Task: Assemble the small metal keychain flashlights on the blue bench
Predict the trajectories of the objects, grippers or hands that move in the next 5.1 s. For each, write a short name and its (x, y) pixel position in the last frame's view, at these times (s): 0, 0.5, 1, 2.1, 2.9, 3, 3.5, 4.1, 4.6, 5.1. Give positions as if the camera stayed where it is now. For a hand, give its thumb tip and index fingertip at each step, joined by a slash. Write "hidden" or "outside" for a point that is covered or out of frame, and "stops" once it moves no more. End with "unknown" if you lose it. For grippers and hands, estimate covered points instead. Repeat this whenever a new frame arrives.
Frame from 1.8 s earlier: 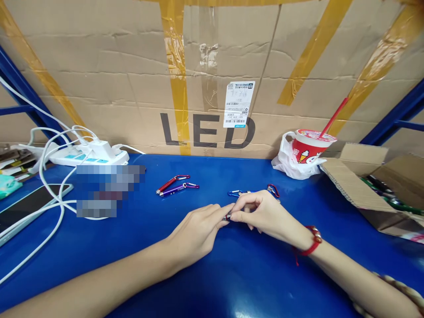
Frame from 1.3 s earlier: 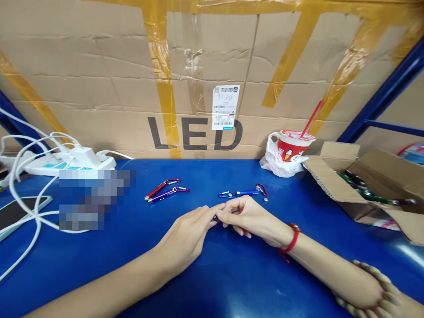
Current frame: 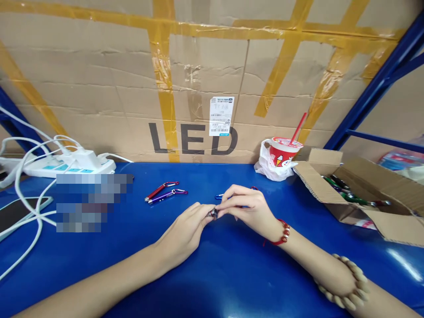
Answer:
red metal keychain flashlight: (211, 214) (207, 215) (208, 217) (209, 217) (209, 210) (209, 212) (205, 219) (199, 211) (202, 208) (200, 206)
left hand: (210, 215)/(219, 217) (209, 216)/(211, 219) (210, 218)/(211, 221) (209, 217)/(212, 223) (207, 211)/(215, 215) (208, 211)/(214, 219) (208, 219)/(211, 225) (207, 211)/(214, 210) (209, 207)/(215, 206) (208, 205)/(213, 197)
right hand: (220, 211)/(215, 212) (218, 209)/(214, 212) (212, 214)/(217, 215) (210, 215)/(215, 217) (212, 207)/(216, 213) (212, 209)/(216, 218) (209, 211)/(220, 230) (210, 210)/(214, 214) (216, 206)/(211, 206) (222, 201)/(220, 191)

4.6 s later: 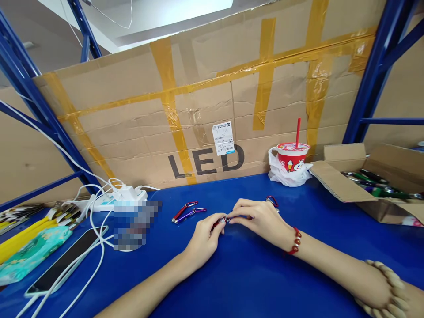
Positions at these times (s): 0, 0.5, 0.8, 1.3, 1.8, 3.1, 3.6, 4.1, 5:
red metal keychain flashlight: (219, 222) (218, 220) (212, 220) (209, 218) (209, 218) (212, 220) (218, 219) (212, 215) (215, 216)
red carabiner clip: (272, 201) (272, 201) (272, 201) (267, 200) (238, 199) (224, 218) (222, 212) stops
left hand: (225, 220)/(231, 219) (224, 218)/(228, 211) (221, 215)/(222, 206) (220, 219)/(220, 218) (224, 213)/(215, 220) (224, 218)/(216, 226) (227, 221)/(224, 227) (218, 212)/(220, 217) (222, 214)/(228, 214)
right hand: (230, 219)/(227, 219) (236, 213)/(233, 205) (263, 195)/(262, 193) (274, 204)/(266, 202) (239, 200)/(238, 203) (227, 223)/(224, 228) (227, 216)/(216, 209) (226, 217)/(215, 211) (228, 213)/(218, 209)

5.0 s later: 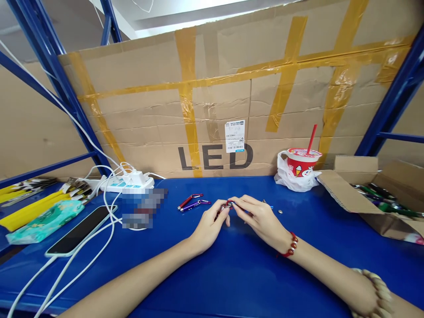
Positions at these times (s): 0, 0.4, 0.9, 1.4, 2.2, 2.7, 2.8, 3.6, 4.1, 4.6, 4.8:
red metal keychain flashlight: (222, 208) (222, 208) (221, 212) (221, 214) (220, 214) (221, 212) (222, 213) (229, 214) (229, 221) (229, 218) (229, 216)
red carabiner clip: (231, 203) (230, 202) (229, 201) (226, 202) (230, 200) (234, 212) stops
left hand: (229, 207)/(234, 208) (228, 207)/(232, 207) (229, 208)/(229, 217) (231, 210)/(229, 220) (230, 210)/(228, 219) (230, 209)/(228, 218) (232, 210)/(229, 221) (232, 215)/(232, 227) (233, 222)/(237, 229) (231, 219)/(235, 223) (232, 218)/(233, 225)
right hand: (236, 207)/(225, 201) (236, 206)/(225, 199) (235, 206)/(225, 200) (232, 206)/(221, 202) (233, 202)/(226, 200) (235, 203)/(226, 199) (234, 206)/(225, 202) (232, 211)/(233, 213) (232, 219)/(236, 222) (230, 218)/(235, 220) (233, 215)/(233, 212)

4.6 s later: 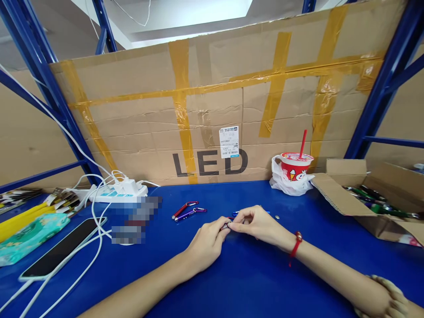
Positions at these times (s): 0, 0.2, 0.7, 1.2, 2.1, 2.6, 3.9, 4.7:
right hand: (227, 227)/(232, 229) (230, 224)/(230, 220) (232, 231)/(236, 232) (229, 229)/(232, 232) (229, 230)/(236, 232) (228, 225)/(233, 231) (226, 226)/(235, 237) (230, 228)/(234, 231)

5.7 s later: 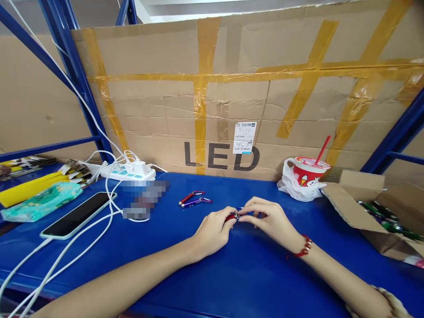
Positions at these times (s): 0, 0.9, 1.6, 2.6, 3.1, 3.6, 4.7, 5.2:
red metal keychain flashlight: (231, 216) (233, 225) (234, 220) (235, 225) (234, 229) (232, 226) (233, 220) (236, 222)
left hand: (234, 219)/(240, 217) (236, 228)/(238, 229) (236, 223)/(241, 225) (239, 226)/(240, 231) (235, 228)/(236, 234) (233, 229)/(235, 234) (237, 222)/(240, 225) (238, 222)/(240, 229)
right hand: (240, 217)/(238, 215) (237, 228)/(242, 235) (237, 220)/(239, 226) (241, 230)/(240, 223) (235, 233)/(238, 228) (234, 228)/(237, 229) (237, 223)/(242, 222) (243, 224)/(245, 223)

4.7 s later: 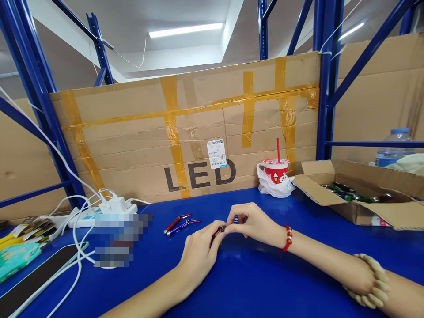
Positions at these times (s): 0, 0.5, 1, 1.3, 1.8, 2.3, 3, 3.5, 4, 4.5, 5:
red metal keychain flashlight: (219, 231) (222, 230) (221, 233) (219, 230) (217, 228) (217, 229) (207, 221) (206, 226) stops
red carabiner clip: hidden hidden hidden hidden hidden hidden (226, 229) (228, 233) (231, 239) (233, 240) (227, 226)
left hand: (223, 231)/(227, 234) (223, 231)/(228, 238) (222, 235)/(228, 240) (220, 232)/(228, 235) (219, 228)/(224, 235) (222, 230)/(227, 237) (211, 217)/(214, 236) (217, 223)/(211, 232) (218, 225)/(211, 235) stops
right hand: (222, 231)/(229, 230) (226, 229)/(230, 230) (221, 230)/(233, 245) (217, 225)/(229, 240) (221, 224)/(224, 221) (223, 227)/(223, 226) (231, 232)/(231, 234) (223, 239)/(219, 233) (221, 243)/(227, 248) (223, 244)/(226, 248) (224, 227)/(224, 235)

